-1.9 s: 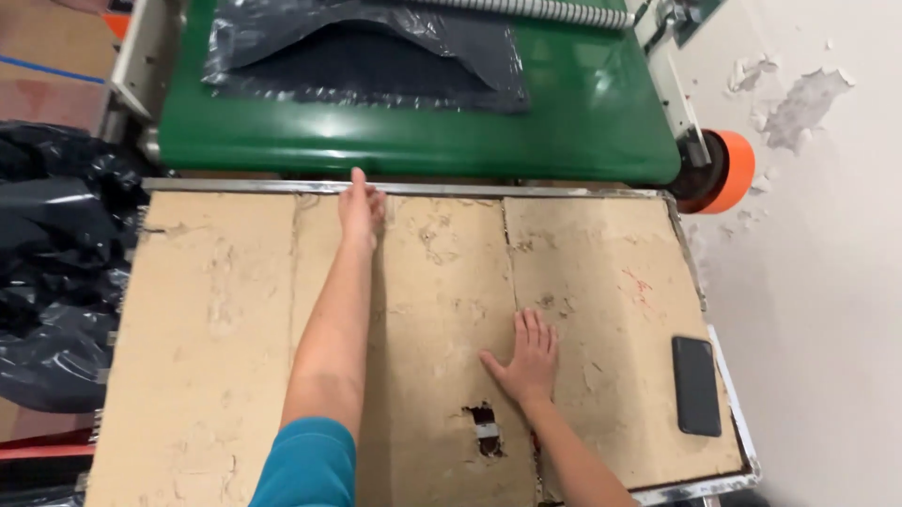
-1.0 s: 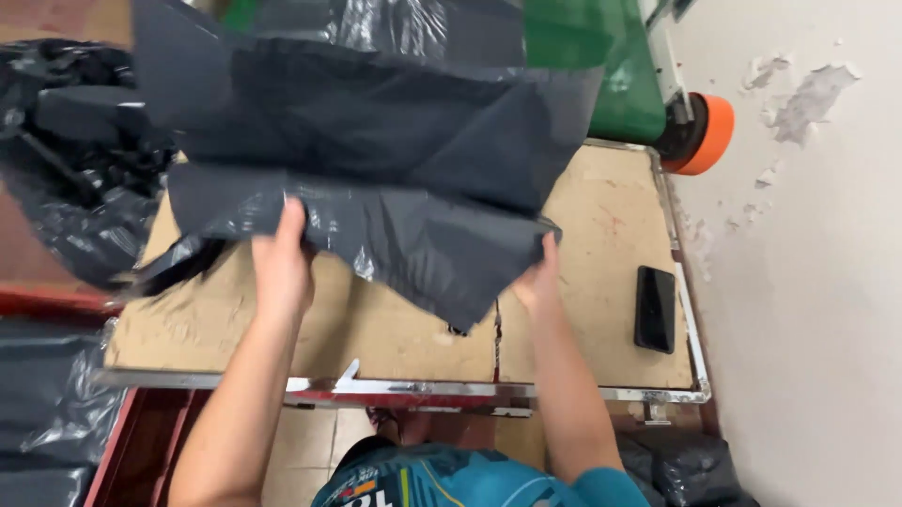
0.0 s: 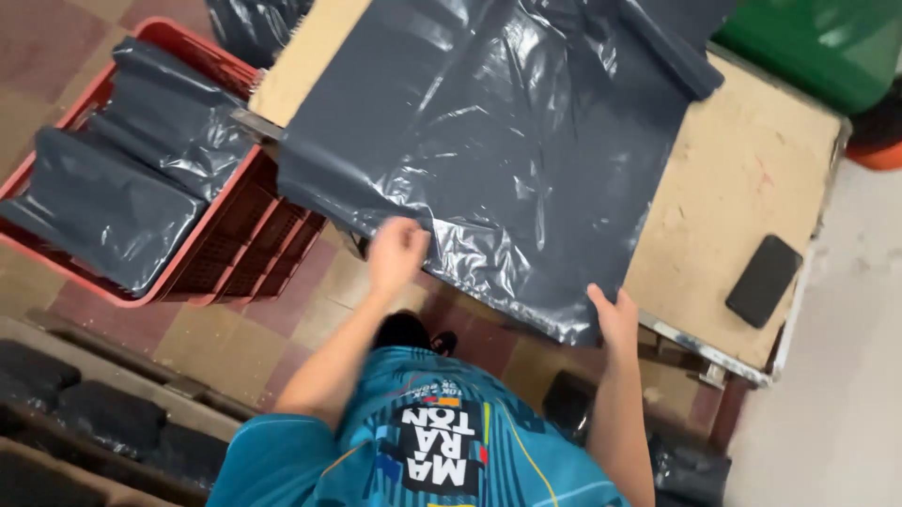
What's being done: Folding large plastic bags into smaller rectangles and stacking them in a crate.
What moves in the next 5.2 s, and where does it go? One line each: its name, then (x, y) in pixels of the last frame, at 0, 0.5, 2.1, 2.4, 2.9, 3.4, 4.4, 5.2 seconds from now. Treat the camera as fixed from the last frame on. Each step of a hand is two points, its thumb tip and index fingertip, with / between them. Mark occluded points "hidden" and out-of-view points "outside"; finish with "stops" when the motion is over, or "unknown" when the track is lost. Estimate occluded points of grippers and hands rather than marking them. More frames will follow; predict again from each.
large dark gray plastic bag: (500, 148) (492, 137) (482, 197) (514, 118) (526, 91) (520, 90) (514, 108) (495, 124)
left hand: (416, 232)/(410, 229) (290, 174)/(290, 179) (63, 6)/(98, 28) outside (336, 152)/(294, 154) (314, 116)/(306, 127) (388, 150)/(372, 121) (506, 55)/(498, 23)
right hand: (589, 281)/(598, 281) (577, 294)/(587, 294) outside (785, 105)/(779, 107) (622, 262)/(630, 276) (631, 274)/(640, 287) (577, 241)/(594, 237) (655, 85)/(684, 81)

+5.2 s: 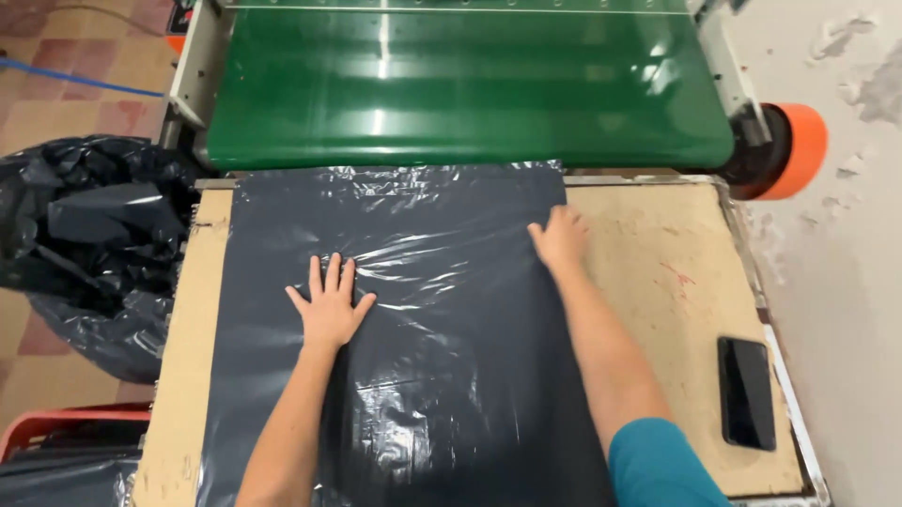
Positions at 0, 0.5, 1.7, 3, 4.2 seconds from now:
large dark gray plastic bag: (402, 338) (405, 333) (398, 396) (408, 387) (414, 384)
left hand: (373, 294)/(352, 264) (371, 293)/(357, 269) (312, 301)/(309, 270) (259, 484)/(252, 464) (367, 370)/(335, 322)
right hand: (530, 225)/(554, 207) (531, 214)/(546, 195) (522, 285)/(517, 260) (595, 418)/(588, 421) (469, 344)/(495, 302)

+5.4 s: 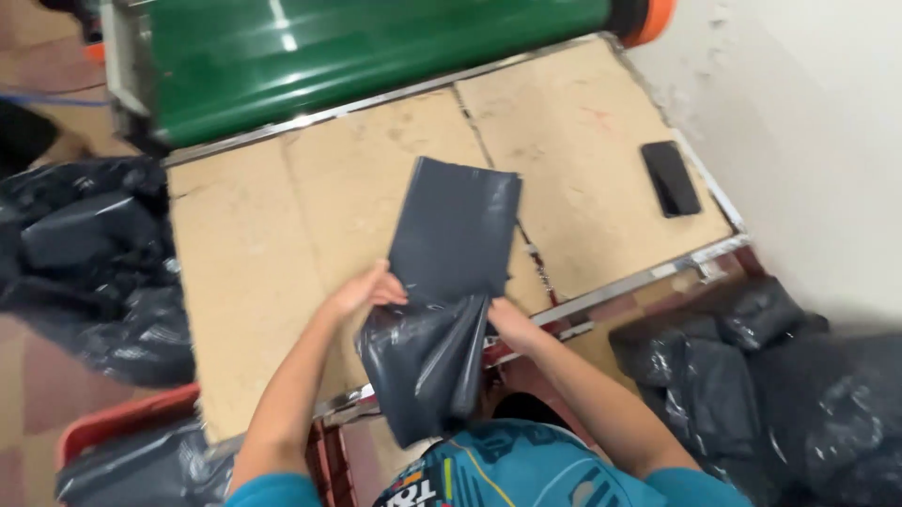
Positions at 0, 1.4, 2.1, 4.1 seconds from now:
large dark gray plastic bag: (441, 289) (460, 248) (310, 438) (129, 488)
left hand: (382, 270)/(403, 294) (416, 202)/(406, 194) outside (204, 459)/(200, 459)
right hand: (471, 309)/(468, 316) (495, 231)/(510, 228) (350, 362)/(334, 339) (453, 265)/(442, 246)

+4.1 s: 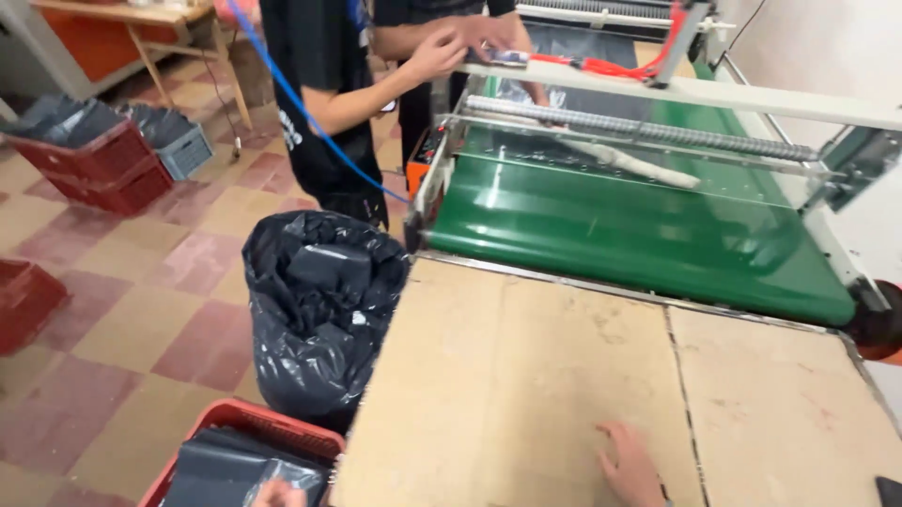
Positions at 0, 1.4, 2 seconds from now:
left hand: (297, 489)/(294, 486) (528, 421)/(522, 409) (526, 420)/(521, 412)
right hand: (599, 453)/(596, 427) (690, 434)/(713, 427) (689, 430)/(708, 430)

